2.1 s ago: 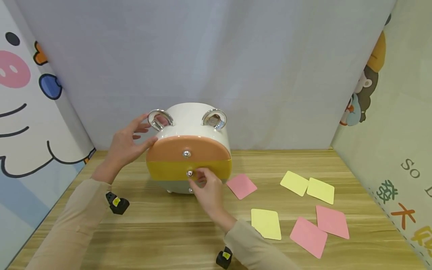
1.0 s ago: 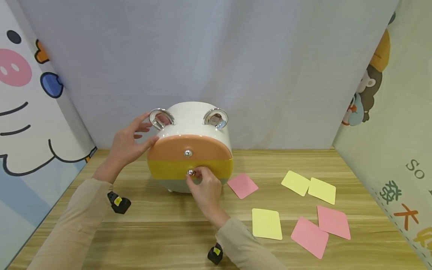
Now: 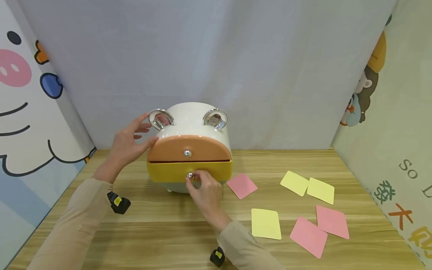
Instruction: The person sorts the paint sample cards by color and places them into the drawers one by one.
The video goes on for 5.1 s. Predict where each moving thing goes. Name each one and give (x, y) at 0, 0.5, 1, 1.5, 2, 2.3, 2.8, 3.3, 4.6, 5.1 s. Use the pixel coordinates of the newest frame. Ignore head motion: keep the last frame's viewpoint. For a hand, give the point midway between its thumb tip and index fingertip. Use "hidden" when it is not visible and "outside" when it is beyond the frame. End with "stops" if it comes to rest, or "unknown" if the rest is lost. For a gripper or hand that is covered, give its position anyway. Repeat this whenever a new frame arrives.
yellow drawer with silver knob: (190, 171) (190, 171) (188, 177) (187, 186) (186, 190) stops
yellow paint sample card: (266, 224) (266, 224) (266, 224) (266, 224) (266, 224) (266, 224) (266, 224) (266, 224) (265, 222) (268, 191)
right hand: (189, 174) (189, 174) (188, 184) (188, 199) (185, 206) (186, 208) (186, 208) (213, 199) (262, 217) (266, 189)

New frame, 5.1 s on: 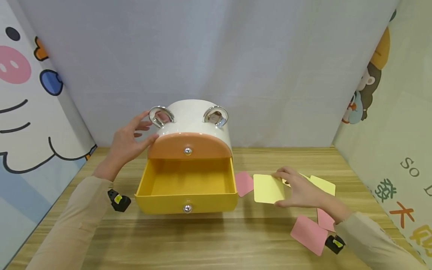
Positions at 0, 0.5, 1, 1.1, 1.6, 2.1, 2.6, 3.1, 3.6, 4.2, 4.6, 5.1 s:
yellow paint sample card: (269, 189) (243, 167) (216, 172) (214, 174) (209, 186) stops
yellow paint sample card: (323, 185) (323, 185) (323, 185) (323, 185) (323, 185) (323, 185) (323, 185) (323, 185) (321, 187) (321, 188) (328, 182) (312, 163)
right hand: (267, 186) (243, 166) (219, 170) (217, 171) (215, 172) (240, 163) (277, 164) (313, 180) (316, 186) (317, 187) (323, 181) (307, 162)

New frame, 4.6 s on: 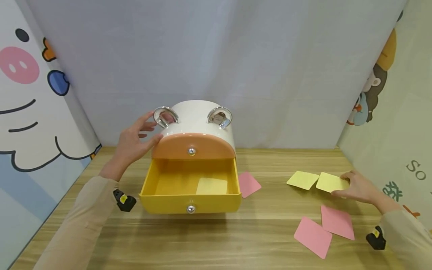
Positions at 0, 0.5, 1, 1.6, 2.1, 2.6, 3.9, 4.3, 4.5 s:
yellow paint sample card: (332, 184) (317, 165) (271, 155) (229, 164) (199, 175) (192, 177) (187, 189) stops
right hand: (326, 183) (311, 164) (267, 154) (229, 161) (202, 172) (196, 175) (287, 166) (290, 182) (289, 182)

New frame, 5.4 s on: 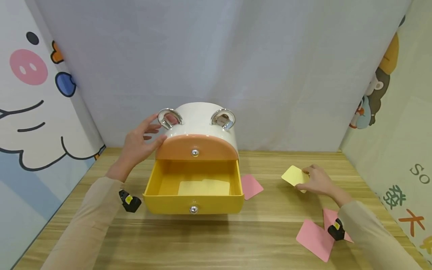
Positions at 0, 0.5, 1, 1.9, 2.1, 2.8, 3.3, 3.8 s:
yellow paint sample card: (296, 178) (284, 164) (261, 159) (200, 177) (193, 177) (187, 188) stops
right hand: (291, 176) (279, 163) (258, 158) (202, 175) (196, 175) (194, 175) (206, 183) (198, 216)

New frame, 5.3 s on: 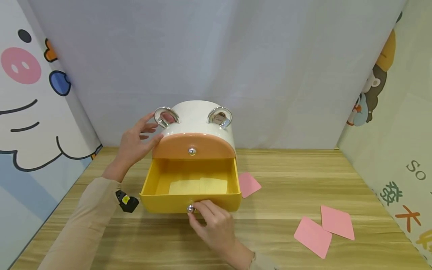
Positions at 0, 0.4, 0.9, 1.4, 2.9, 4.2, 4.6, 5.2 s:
yellow drawer with silver knob: (191, 188) (191, 185) (193, 178) (193, 172) (194, 167) stops
right hand: (190, 204) (191, 200) (191, 185) (191, 176) (194, 170) (195, 184) stops

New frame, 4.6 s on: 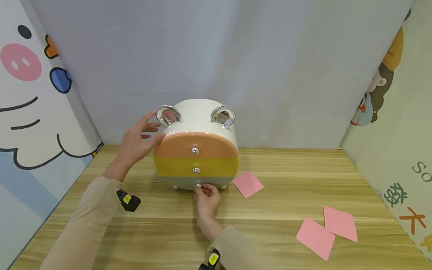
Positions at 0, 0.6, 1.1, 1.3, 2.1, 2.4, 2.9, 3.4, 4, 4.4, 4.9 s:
gray-green drawer with silver knob: (196, 183) (196, 183) (197, 187) (197, 188) (197, 194) (197, 196) (196, 200) stops
right hand: (197, 183) (196, 182) (196, 189) (196, 192) (196, 203) (196, 207) (195, 213) (195, 216) (214, 218) (260, 208) (298, 224)

